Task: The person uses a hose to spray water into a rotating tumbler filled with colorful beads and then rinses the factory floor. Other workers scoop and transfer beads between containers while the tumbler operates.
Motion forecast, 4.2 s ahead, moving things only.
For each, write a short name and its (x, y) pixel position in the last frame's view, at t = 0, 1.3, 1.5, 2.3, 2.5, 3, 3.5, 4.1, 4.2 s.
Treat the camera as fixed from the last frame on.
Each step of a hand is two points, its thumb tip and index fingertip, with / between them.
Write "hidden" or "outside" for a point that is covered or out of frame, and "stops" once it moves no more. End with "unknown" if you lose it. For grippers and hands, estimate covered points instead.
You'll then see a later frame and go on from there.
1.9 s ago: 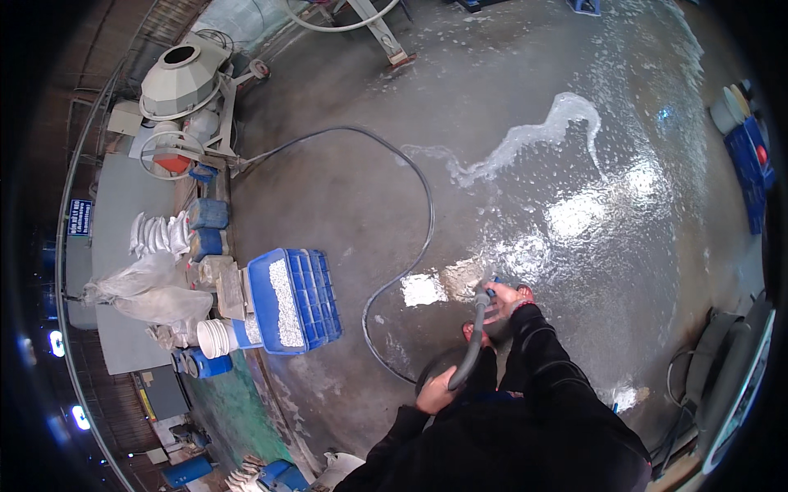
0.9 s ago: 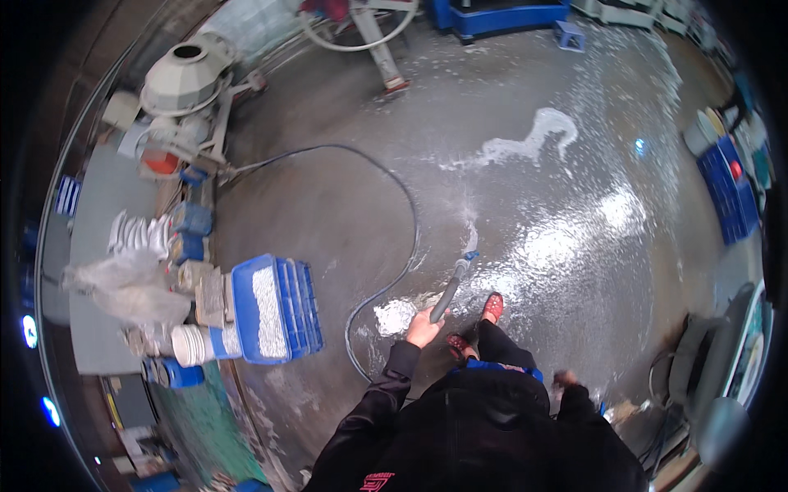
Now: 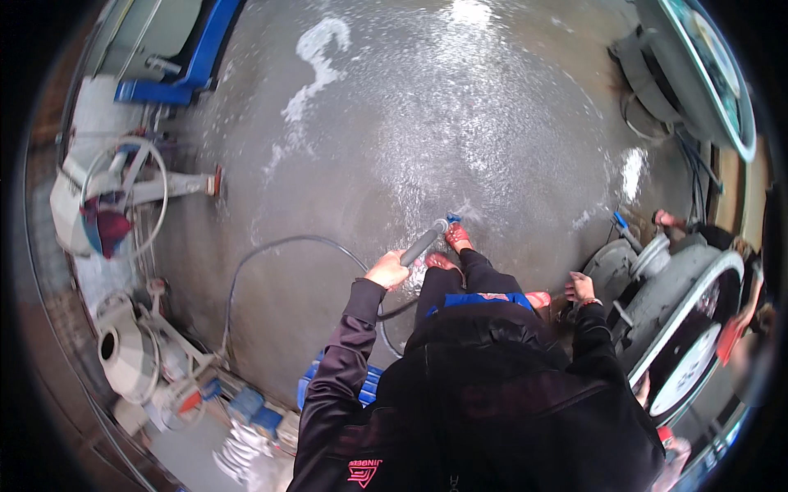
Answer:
grey water hose with blue valve: (420, 246) (292, 111) (280, 152) (269, 10) outside outside outside outside outside
left hand: (408, 274)/(417, 265) (320, 108)/(313, 110) (304, 137)/(297, 141) (284, 8)/(286, 9) outside outside outside outside outside
right hand: (572, 274)/(568, 272) (557, 113)/(552, 115) (533, 62)/(531, 66) (464, 12)/(464, 18) outside/(465, 5) outside outside outside outside

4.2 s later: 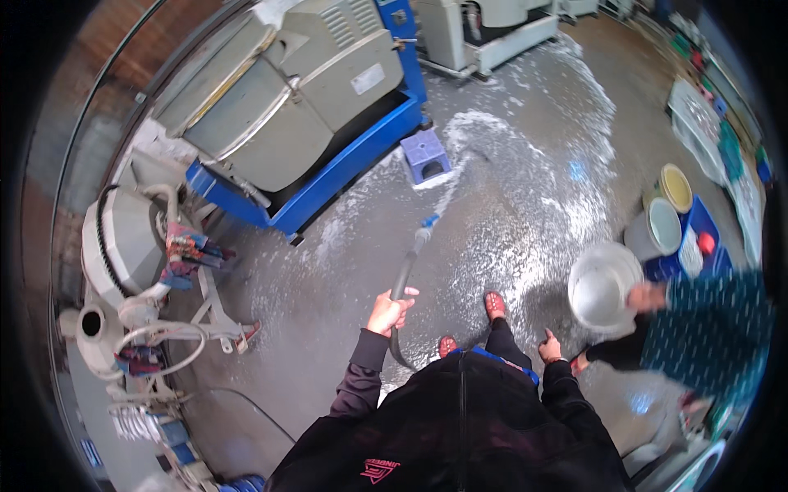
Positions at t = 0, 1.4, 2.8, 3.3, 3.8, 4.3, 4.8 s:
grey water hose with blue valve: (404, 273) (292, 316) (446, 176) (556, 171) (563, 76) (591, 84) (560, 80)
left hand: (411, 304)/(414, 294) (319, 311)/(312, 317) (455, 203)/(453, 188) (552, 188)/(554, 179) (574, 96)/(567, 87) (600, 101)/(593, 92) (580, 89)/(570, 87)
right hand: (541, 345)/(544, 329) (503, 239)/(499, 238) (580, 330)/(577, 323) (565, 344)/(571, 336) (617, 287)/(618, 281) (624, 244)/(622, 239) (652, 199)/(648, 199)

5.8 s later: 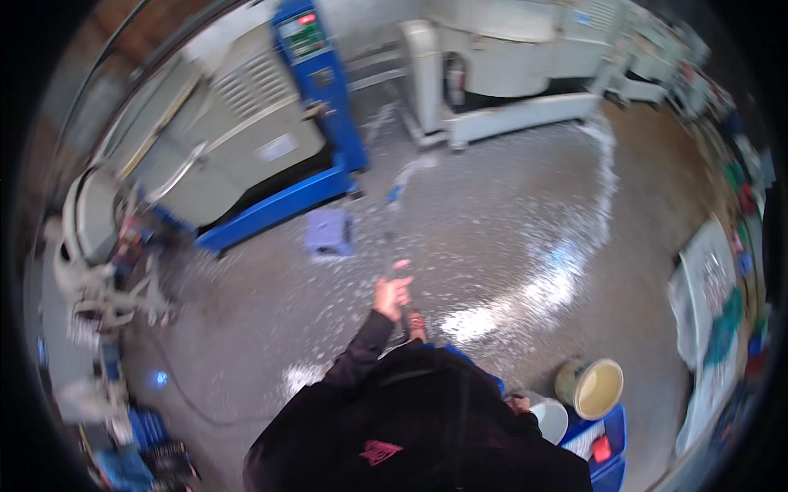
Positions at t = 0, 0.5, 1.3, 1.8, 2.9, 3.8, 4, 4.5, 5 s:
grey water hose with blue valve: (392, 252) (362, 246) (440, 222) (519, 241) (308, 364) (144, 337) (134, 327) (113, 288) (113, 258)
left hand: (406, 282)/(406, 273) (380, 269)/(376, 257) (448, 253)/(449, 242) (505, 269)/(511, 263) (328, 366)/(311, 373) (152, 336)/(152, 344) (142, 327)/(140, 336) (117, 290)/(116, 296) (115, 261)/(114, 262)
right hand: (511, 398)/(509, 394) (497, 335)/(494, 328) (540, 321)/(536, 315) (556, 324)/(552, 318) (497, 215)/(493, 216) (359, 238)/(359, 239) (332, 221)/(333, 222) (243, 241)/(245, 245) (239, 255)/(243, 258)

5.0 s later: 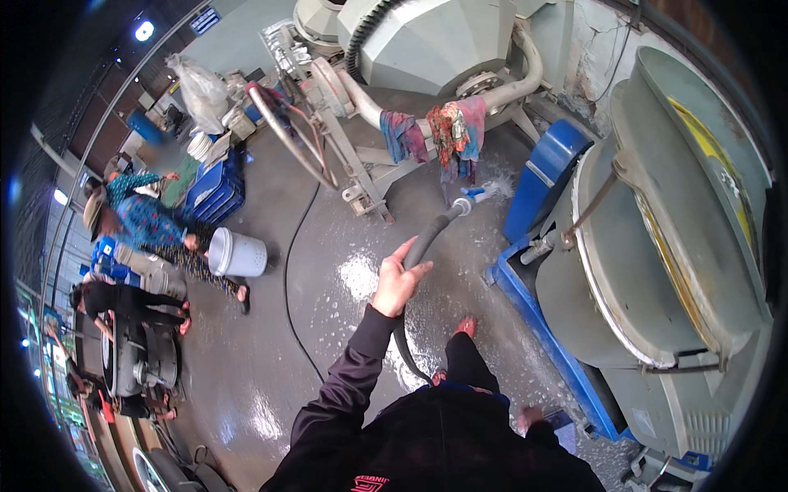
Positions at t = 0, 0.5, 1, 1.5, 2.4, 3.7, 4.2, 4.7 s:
grey water hose with blue valve: (428, 234) (482, 96) (551, 49) (574, 63) (580, 75) (571, 93) (506, 130) (438, 208)
left hand: (429, 266)/(420, 240) (481, 112)/(473, 102) (547, 51)/(544, 53) (567, 58)/(563, 60) (571, 71)/(573, 79) (567, 91)/(565, 97) (504, 134)/(494, 137) (434, 213)/(423, 220)
right hand: (516, 414)/(513, 420) (531, 370)/(523, 374) (522, 368)/(520, 370) (531, 302)/(528, 306) (539, 277)/(537, 287) (515, 303)/(512, 311) (499, 354)/(499, 352) (480, 374)/(480, 369)

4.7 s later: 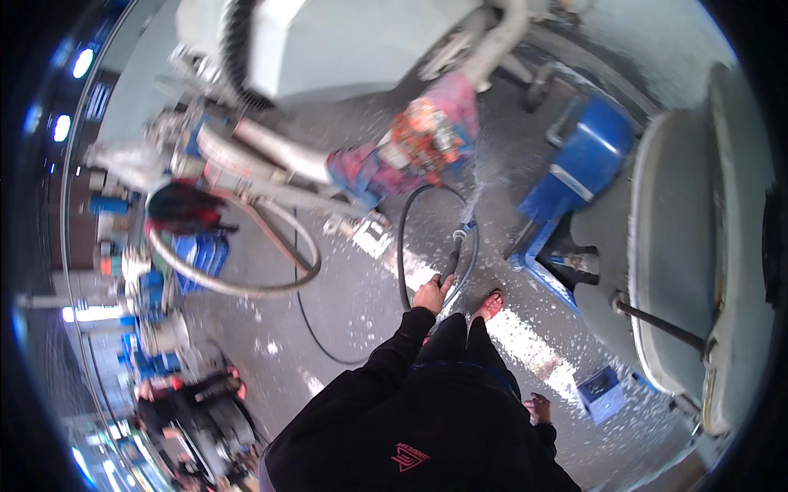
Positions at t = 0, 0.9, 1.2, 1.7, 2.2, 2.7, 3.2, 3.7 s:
grey water hose with blue valve: (452, 262) (262, 365) (256, 346) (226, 288) (195, 232) (178, 161) (187, 90) (211, 45)
left hand: (451, 278)/(438, 279) (264, 375)/(277, 376) (238, 368)/(251, 368) (212, 299)/(211, 298) (178, 247)/(182, 242) (157, 180)/(159, 172) (164, 103)/(169, 96) (201, 49)/(202, 49)
right hand: (533, 399)/(532, 390) (372, 367)/(350, 351) (337, 370)/(329, 364) (283, 340)/(293, 333) (237, 293)/(246, 290) (206, 224)/(212, 223) (197, 153)/(204, 153) (223, 95)/(228, 98)

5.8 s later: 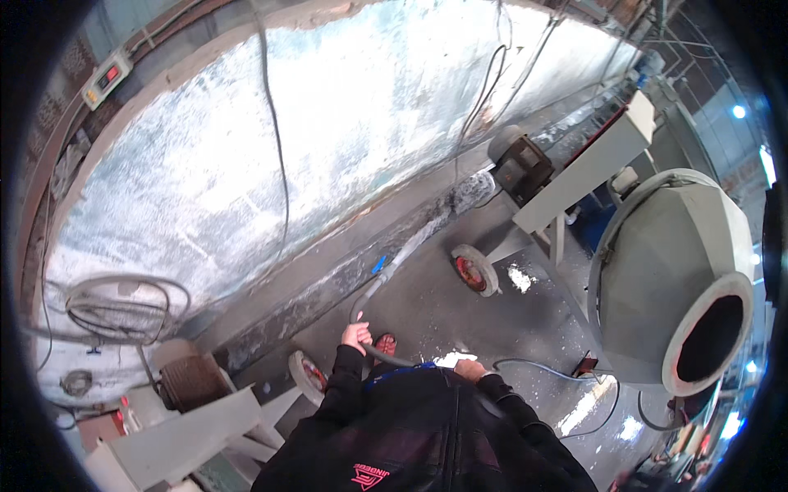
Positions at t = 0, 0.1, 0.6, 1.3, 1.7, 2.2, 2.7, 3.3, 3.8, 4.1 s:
grey water hose with blue valve: (359, 304) (361, 299) (359, 299) (397, 195) (483, 107) (517, 88) (524, 73) (527, 86) (528, 78) (523, 86)
left hand: (366, 323)/(362, 312) (367, 319)/(362, 307) (369, 316)/(360, 308) (423, 221)/(414, 199) (511, 125)/(501, 111) (534, 93)/(527, 87) (536, 79)/(530, 71) (537, 94)/(531, 86) (541, 87)/(535, 78) (536, 94)/(529, 85)
right hand: (453, 373)/(459, 373) (452, 369)/(457, 370) (459, 371)/(468, 373) (470, 325)/(472, 328) (501, 278)/(510, 282) (522, 225)/(523, 233) (525, 204)/(524, 214) (519, 212)/(518, 221) (522, 208)/(520, 217) (513, 214)/(510, 223)

